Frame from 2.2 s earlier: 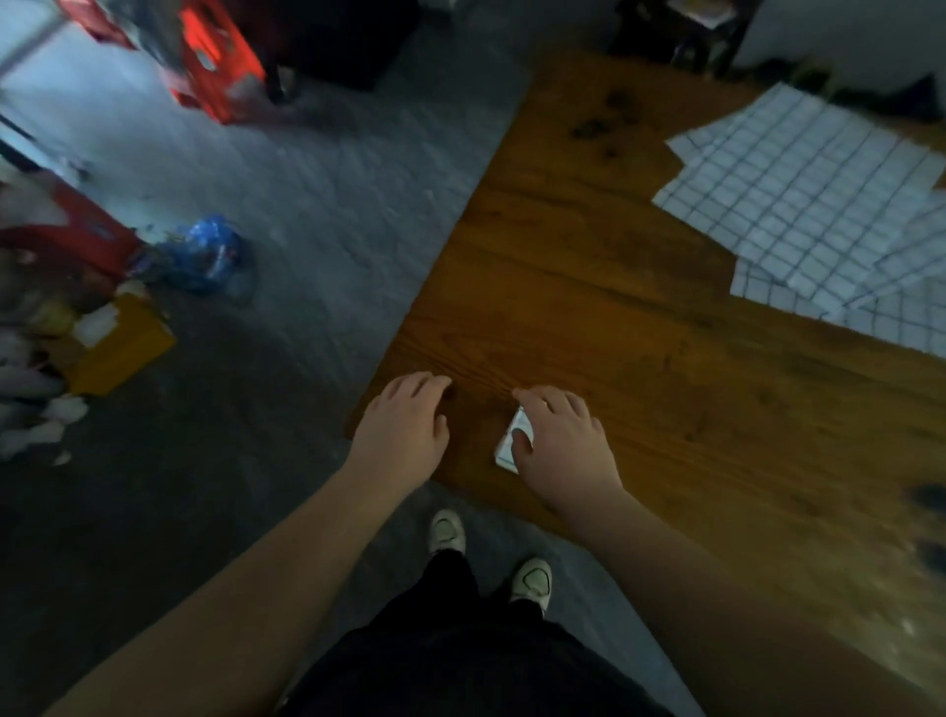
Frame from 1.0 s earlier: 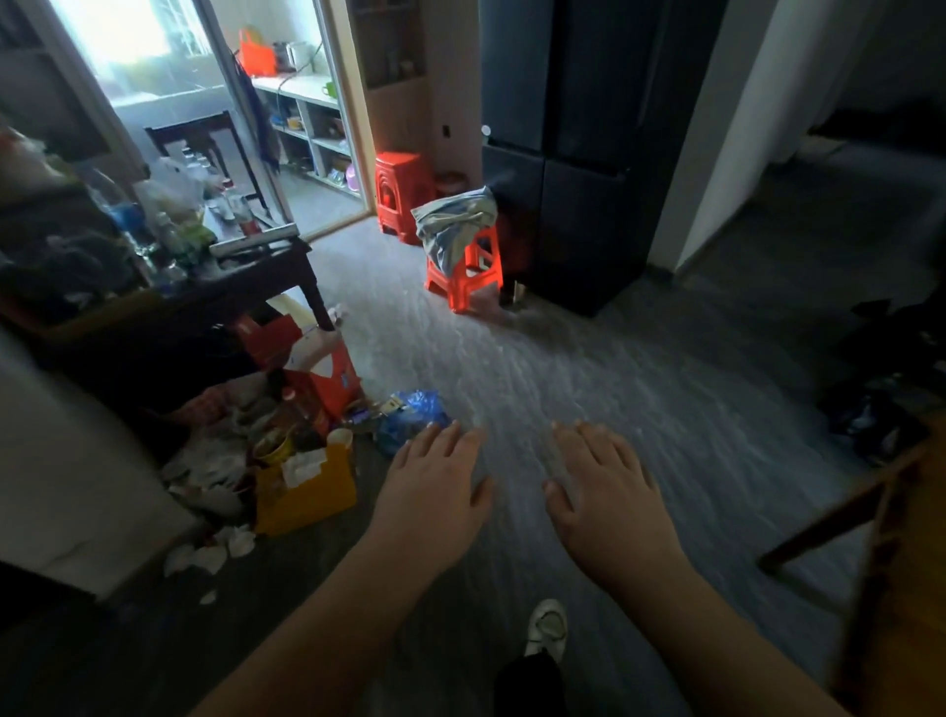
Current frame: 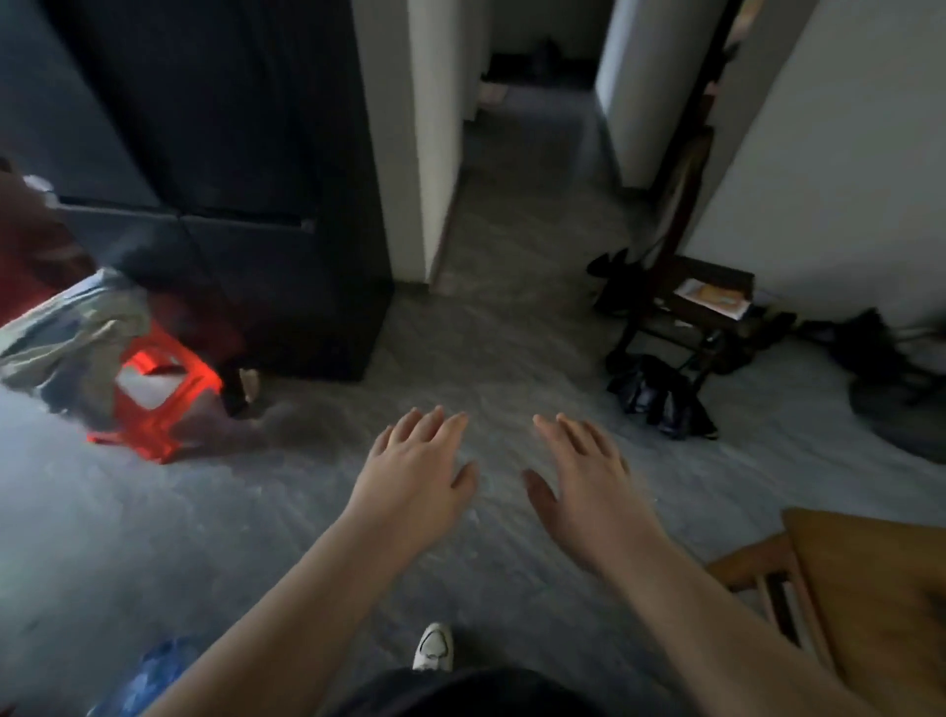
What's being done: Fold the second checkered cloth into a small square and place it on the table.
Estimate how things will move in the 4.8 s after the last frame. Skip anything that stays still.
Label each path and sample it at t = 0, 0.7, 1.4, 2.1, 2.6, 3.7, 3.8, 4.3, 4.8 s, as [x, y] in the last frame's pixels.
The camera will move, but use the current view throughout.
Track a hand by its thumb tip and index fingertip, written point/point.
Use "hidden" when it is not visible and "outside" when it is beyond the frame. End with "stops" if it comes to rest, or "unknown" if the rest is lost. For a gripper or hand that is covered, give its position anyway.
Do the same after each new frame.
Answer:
left hand: [475, 455]/[462, 401] [709, 258]/[711, 235] [910, 247]/[928, 238] outside outside outside outside outside outside
right hand: [526, 463]/[544, 405] [750, 289]/[779, 271] [938, 261]/outside outside outside outside outside outside outside

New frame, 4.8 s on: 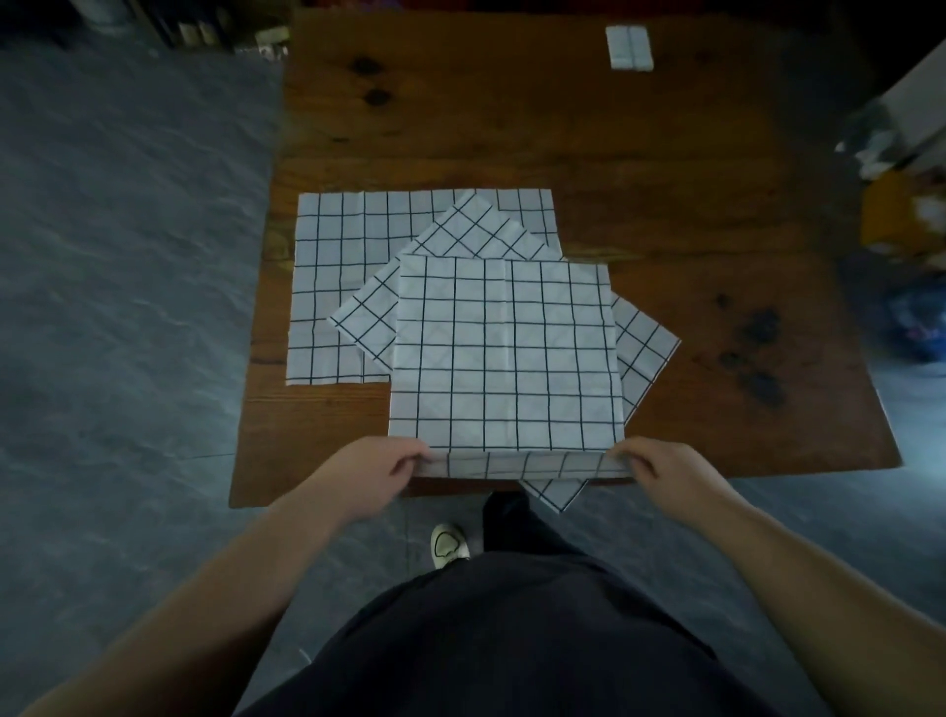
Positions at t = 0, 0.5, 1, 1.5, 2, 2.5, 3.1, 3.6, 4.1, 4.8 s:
white checkered cloth: [507, 381] [512, 341] [506, 342] [508, 326] [507, 324] [507, 324] [506, 324] [507, 326] [506, 329] [494, 318]
left hand: [412, 460]/[438, 460] [412, 285]/[422, 282] [415, 276]/[414, 240] [488, 389]/[500, 339] [485, 421]/[485, 372] [446, 416]/[432, 366] [454, 416]/[451, 371] [477, 387]/[484, 356] [504, 376]/[496, 360] [478, 350]/[475, 353]
right hand: [629, 458]/[606, 454] [611, 274]/[605, 282] [589, 264]/[588, 251] [532, 386]/[516, 350] [526, 414]/[525, 371] [584, 406]/[596, 365] [561, 406]/[559, 367] [581, 358]/[581, 340] [524, 377]/[521, 366] [508, 369]/[506, 368]

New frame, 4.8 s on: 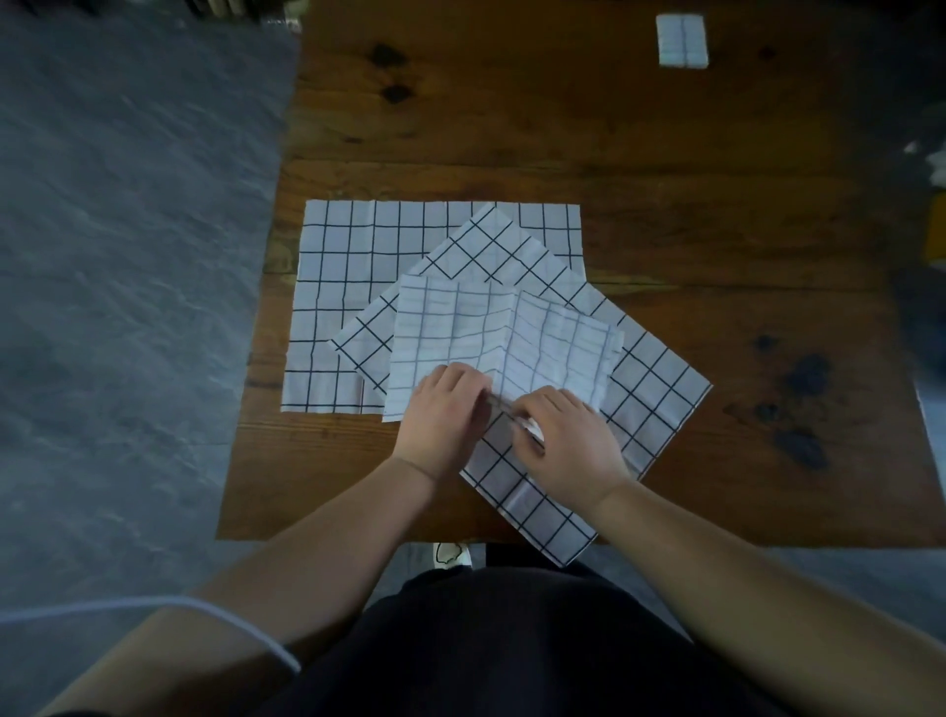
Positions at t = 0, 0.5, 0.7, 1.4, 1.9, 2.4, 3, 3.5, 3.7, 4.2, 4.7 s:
white checkered cloth: [506, 349] [422, 472] [400, 500] [854, 532] outside outside outside outside outside outside outside
left hand: [483, 396]/[480, 398] [407, 408]/[405, 411] [374, 411]/[377, 414] outside outside unknown
right hand: [514, 423]/[513, 417] [468, 407]/[457, 359] [465, 426]/[443, 419] outside/[942, 391] outside outside outside outside unknown

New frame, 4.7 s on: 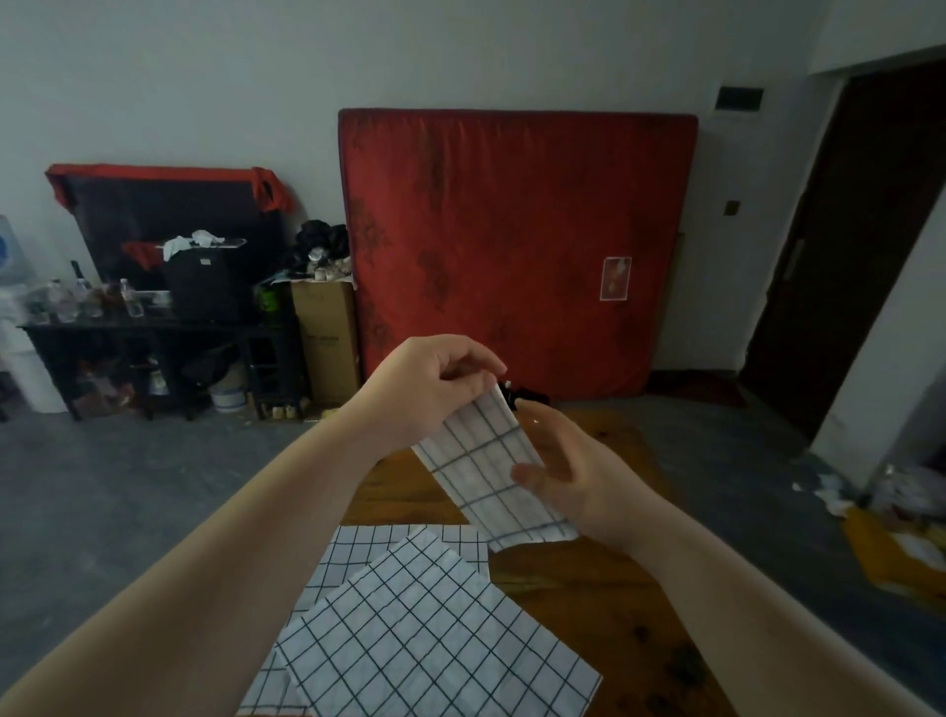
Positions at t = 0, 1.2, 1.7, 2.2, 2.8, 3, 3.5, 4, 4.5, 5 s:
white checkered cloth: [495, 473] [513, 496] [494, 484] [506, 511] [521, 512] [517, 518] [483, 447] [510, 456] [529, 454] [523, 459]
left hand: [493, 374]/[506, 370] [497, 437]/[493, 443] [499, 427]/[492, 444] [502, 450]/[486, 462] [495, 451]/[494, 451] [518, 460]/[501, 465] [484, 391]/[486, 407] [511, 406]/[517, 399] [487, 413]/[491, 411] [483, 389]/[496, 394]
right hand: [503, 459]/[510, 397] [545, 446]/[544, 467] [565, 430]/[547, 437] [521, 465]/[530, 488] [523, 467]/[539, 495] [527, 470]/[540, 494] [560, 422]/[552, 377] [523, 434]/[509, 413] [553, 421]/[531, 428] [562, 402]/[550, 385]

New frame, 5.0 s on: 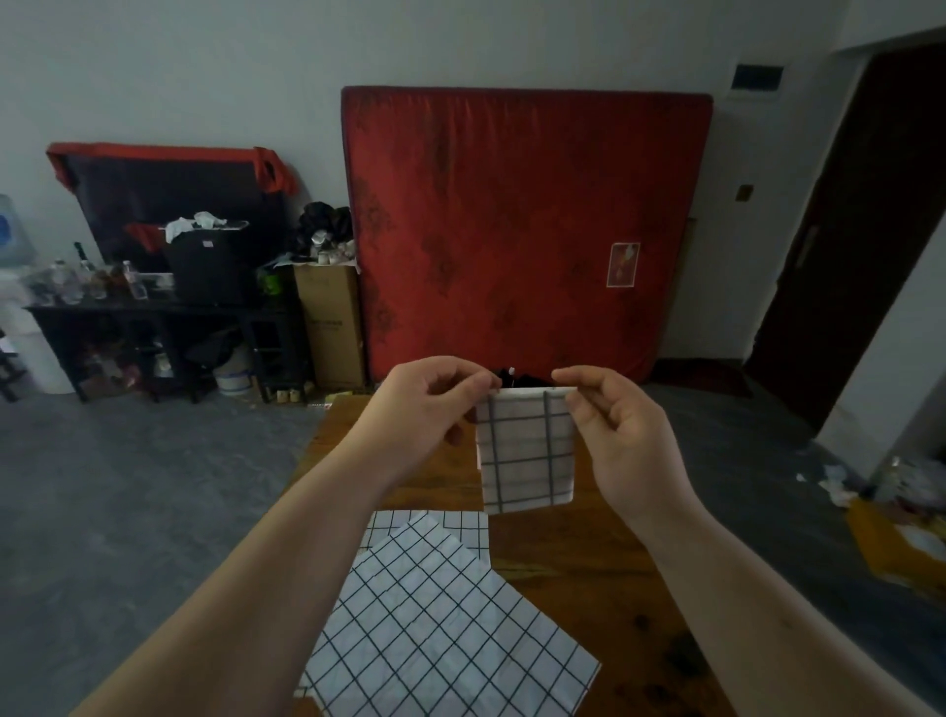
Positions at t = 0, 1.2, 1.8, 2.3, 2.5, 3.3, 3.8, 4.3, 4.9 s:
white checkered cloth: [525, 449] [563, 470] [552, 479] [549, 480] [548, 492] [545, 492] [461, 460] [424, 491] [738, 599]
left hand: [485, 377]/[498, 382] [519, 402]/[529, 397] [529, 411]/[520, 415] [527, 407]/[526, 395] [568, 400]/[568, 401] [542, 398]/[555, 409] [448, 369]/[458, 383] [397, 425]/[402, 421] [692, 588]/[714, 573]
right hand: [567, 391]/[554, 374] [592, 390]/[583, 379] [586, 401]/[563, 415] [577, 415]/[560, 443] [567, 415]/[551, 441] [558, 412]/[545, 445] [520, 450]/[507, 476] [451, 458]/[443, 477] [807, 596]/[776, 594]

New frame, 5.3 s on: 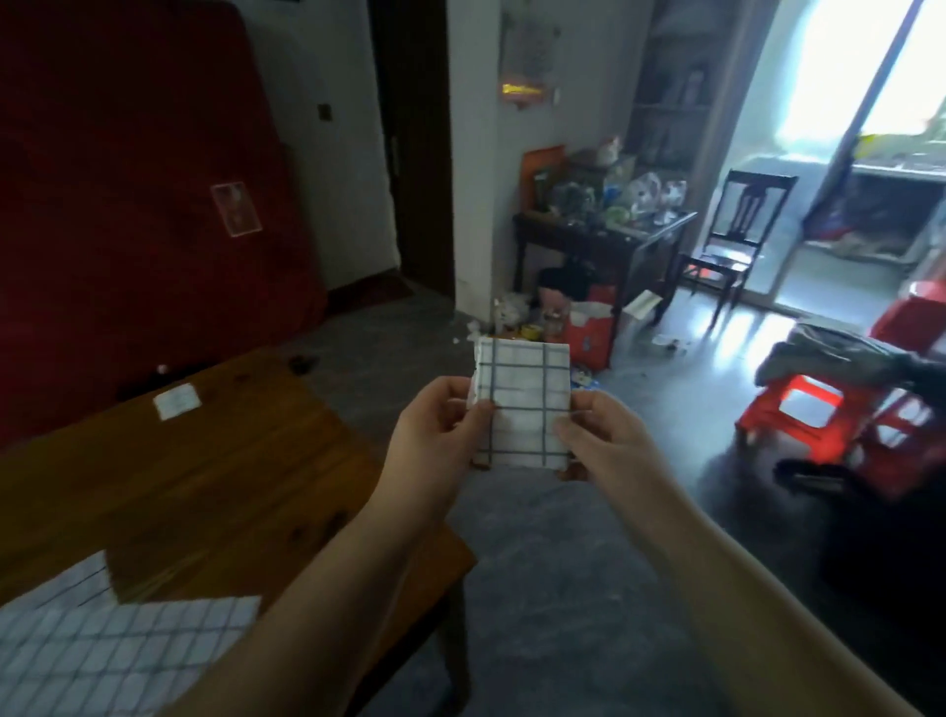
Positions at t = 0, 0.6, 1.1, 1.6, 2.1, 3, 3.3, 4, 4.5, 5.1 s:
white checkered cloth: [522, 404] [743, 332] [641, 226] [520, 201] [420, 187] [244, 193] [184, 200] [60, 270] [72, 354] [94, 422]
left hand: [488, 399]/[492, 392] [717, 327]/[705, 333] [625, 234]/[622, 231] [508, 209]/[506, 206] [414, 193]/[411, 191] [242, 202]/[239, 198] [185, 208]/[182, 206] [79, 276]/[72, 277] [99, 351]/[91, 348] [111, 411]/[116, 411]
right hand: [551, 420]/[547, 408] [771, 349]/[769, 342] [659, 234]/[657, 231] [532, 205]/[531, 202] [432, 192]/[431, 189] [257, 196]/[255, 193] [196, 202]/[195, 199] [65, 268]/[63, 265] [54, 354]/[56, 353] [73, 427]/[72, 434]

